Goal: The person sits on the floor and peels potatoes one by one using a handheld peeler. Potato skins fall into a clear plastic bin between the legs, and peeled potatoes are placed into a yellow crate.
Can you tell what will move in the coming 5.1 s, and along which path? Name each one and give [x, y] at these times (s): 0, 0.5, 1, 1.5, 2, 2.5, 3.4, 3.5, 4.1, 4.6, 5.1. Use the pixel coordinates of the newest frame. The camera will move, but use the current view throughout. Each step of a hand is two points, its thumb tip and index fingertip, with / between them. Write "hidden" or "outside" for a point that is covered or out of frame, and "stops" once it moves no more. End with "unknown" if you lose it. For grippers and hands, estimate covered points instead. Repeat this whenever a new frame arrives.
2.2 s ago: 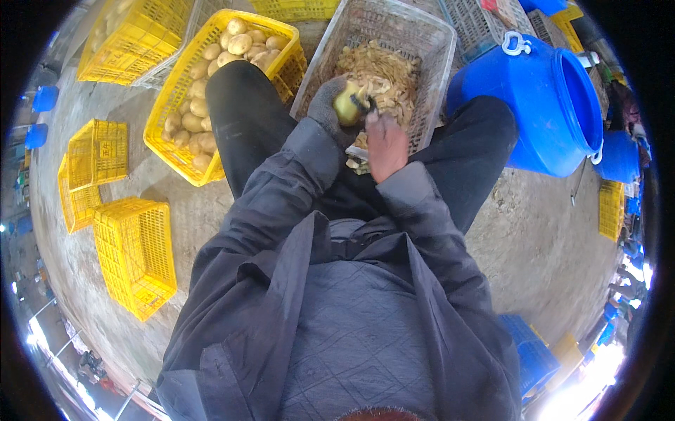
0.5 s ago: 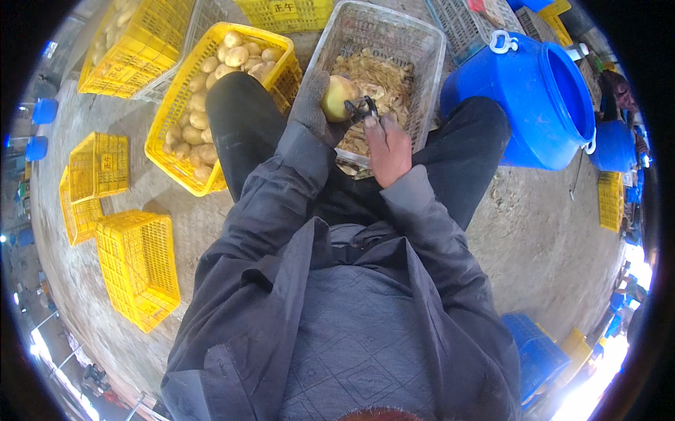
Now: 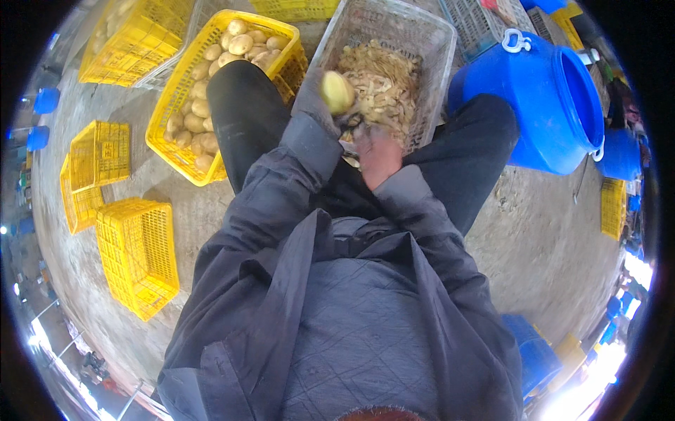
potato: [336, 93] [343, 92] [340, 91] [355, 101] [341, 97] [347, 94] [331, 92] [335, 93] [339, 95] [338, 95] [353, 104]
black handheld peeler: [351, 121] [357, 107] [360, 115] [380, 96] [353, 124] [370, 99] [377, 105] [373, 98] [367, 96] [370, 100] [370, 115]
left hand: [316, 70]/[337, 75] [328, 69]/[343, 76] [318, 66]/[344, 73] [351, 81]/[362, 79] [326, 73]/[340, 77] [339, 77]/[341, 73] [309, 69]/[333, 67] [311, 68]/[341, 68] [319, 70]/[341, 71] [320, 71]/[344, 70] [350, 86]/[350, 80]
right hand: [355, 132]/[366, 135] [362, 118]/[369, 129] [362, 129]/[368, 136] [389, 108]/[384, 123] [362, 131]/[370, 139] [382, 106]/[370, 123] [386, 116]/[372, 133] [386, 108]/[372, 125] [371, 109]/[361, 126] [383, 112]/[373, 129] [381, 126]/[372, 147]

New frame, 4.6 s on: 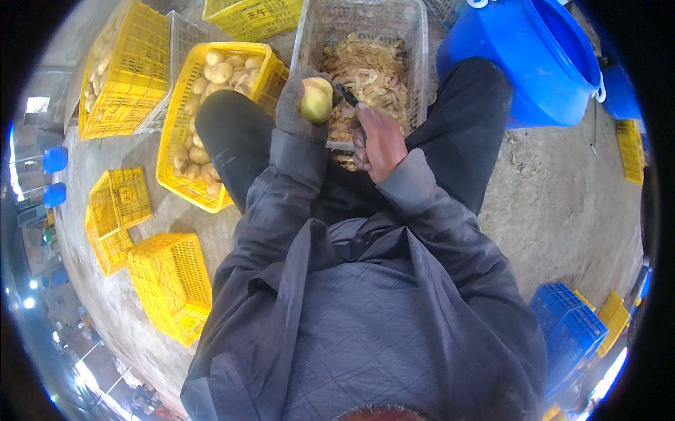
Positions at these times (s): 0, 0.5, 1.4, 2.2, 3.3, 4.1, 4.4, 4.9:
potato: [316, 99] [334, 104] [339, 109] [322, 107] [316, 97] [333, 112] [318, 108] [327, 102]
black handheld peeler: [347, 96] [349, 111] [351, 115] [343, 112] [368, 110] [342, 92] [340, 124] [349, 102]
left hand: [291, 81]/[316, 73] [326, 87]/[326, 81] [325, 92]/[331, 87] [285, 83]/[321, 83] [290, 84]/[317, 75] [320, 87]/[334, 82] [302, 89]/[315, 85] [302, 88]/[322, 87]
right hand: [364, 105]/[358, 124] [364, 119]/[360, 143] [361, 122]/[364, 145] [354, 121]/[351, 143] [380, 120]/[377, 140] [357, 93]/[360, 114] [349, 131]/[361, 141] [355, 115]/[347, 133]

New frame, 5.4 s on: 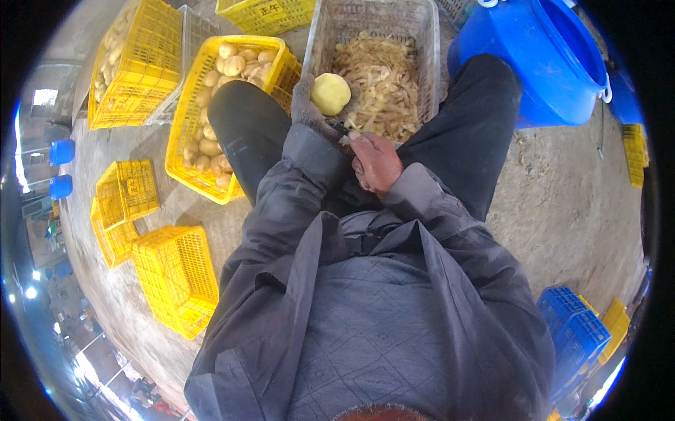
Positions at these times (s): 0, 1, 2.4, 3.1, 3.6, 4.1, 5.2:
potato: [330, 94] [347, 104] [349, 109] [335, 104] [328, 96] [339, 105] [329, 92]
black handheld peeler: [341, 127] [353, 83] [359, 95] [354, 115] [348, 119] [351, 89] [352, 114]
left hand: [308, 77]/[323, 75] [333, 77]/[349, 78] [332, 81]/[353, 85] [318, 81]/[335, 84] [296, 74]/[330, 72] [319, 74]/[347, 77] [310, 72]/[327, 73]
right hand: [351, 137]/[352, 150] [368, 86]/[370, 108] [371, 103]/[369, 118] [365, 122]/[364, 140] [355, 132]/[363, 136] [365, 97]/[372, 111] [357, 130]/[371, 137]

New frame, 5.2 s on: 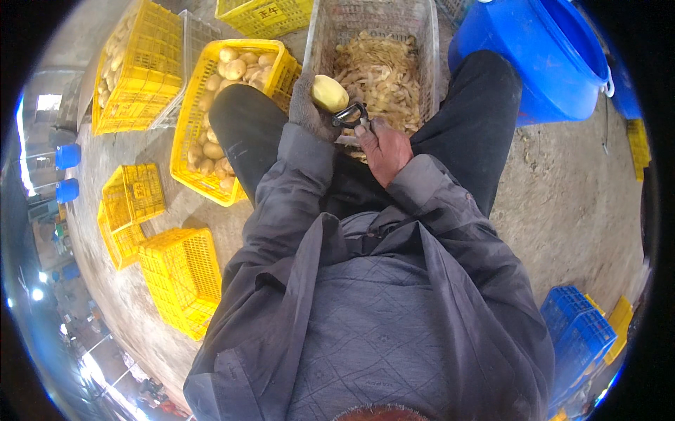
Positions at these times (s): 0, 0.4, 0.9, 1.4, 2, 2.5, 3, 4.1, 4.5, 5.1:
potato: [329, 94] [327, 102] [313, 92] [310, 94] [295, 89] [320, 89] [326, 88] [312, 89] [322, 92] [329, 77]
black handheld peeler: [352, 116] [347, 115] [342, 105] [344, 105] [347, 116] [335, 95] [357, 121] [344, 110] [343, 108] [372, 99]
left hand: [309, 74]/[326, 75] [311, 79]/[325, 82] [292, 70]/[307, 72] [292, 74]/[303, 73] [269, 73]/[295, 67] [299, 71]/[315, 71] [308, 71]/[314, 68] [281, 79]/[310, 71] [292, 75]/[314, 72] [345, 91]/[312, 65]
right hand: [357, 131]/[371, 138] [354, 130]/[364, 129] [349, 122]/[364, 121] [350, 123]/[360, 120] [355, 132]/[366, 129] [348, 119]/[356, 112] [362, 128]/[367, 122] [353, 128]/[365, 129] [348, 123]/[363, 127] [373, 112]/[383, 121]

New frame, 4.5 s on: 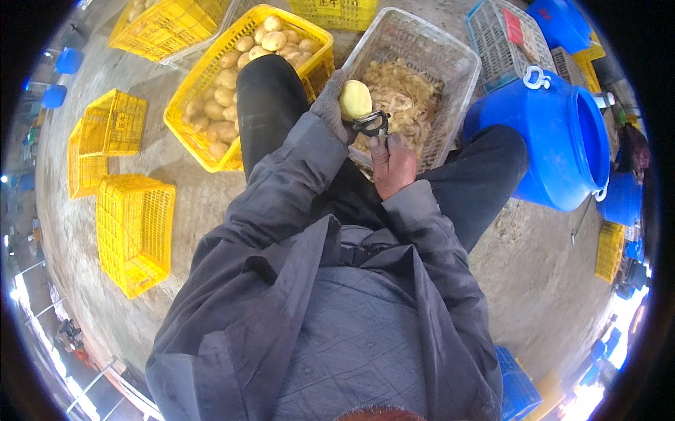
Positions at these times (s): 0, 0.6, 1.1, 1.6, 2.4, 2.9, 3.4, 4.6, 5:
potato: [355, 100] [372, 90] [392, 119] [410, 135] [397, 126] [390, 128] [385, 127] [377, 124] [378, 127]
black handheld peeler: [372, 124] [396, 126] [390, 152] [389, 145] [390, 154] [399, 141] [411, 125] [403, 138] [391, 147]
left hand: [336, 72]/[356, 79] [382, 110]/[361, 73] [401, 137]/[397, 103] [403, 156]/[411, 118] [400, 147]/[393, 114] [402, 152]/[399, 110] [397, 149]/[393, 107] [383, 147]/[376, 107] [381, 143]/[377, 105]
right hand: [373, 139]/[382, 148] [394, 138]/[396, 149] [380, 150]/[382, 144] [383, 144]/[386, 131] [378, 151]/[384, 142] [391, 150]/[400, 141] [414, 139]/[416, 137] [407, 150]/[408, 158] [396, 157]/[401, 165]

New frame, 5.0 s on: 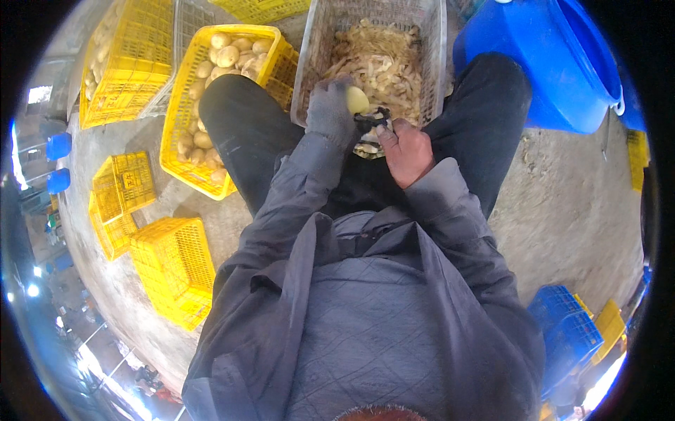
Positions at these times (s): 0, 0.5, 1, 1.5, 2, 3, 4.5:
potato: [355, 101] [330, 93] [322, 86] [320, 87] hidden hidden hidden
black handheld peeler: [374, 119] [393, 102] [386, 104] [373, 109] [390, 111] [391, 111] [368, 119]
left hand: [365, 116]/[345, 79] [295, 72]/[336, 72] [293, 73]/[325, 68] [289, 68]/[323, 70] unknown
right hand: [382, 128]/[393, 133] [400, 117]/[399, 132] [395, 119]/[396, 135] [383, 125]/[388, 136] [386, 126]/[388, 132] [396, 125]/[395, 134] [373, 130]/[383, 137]

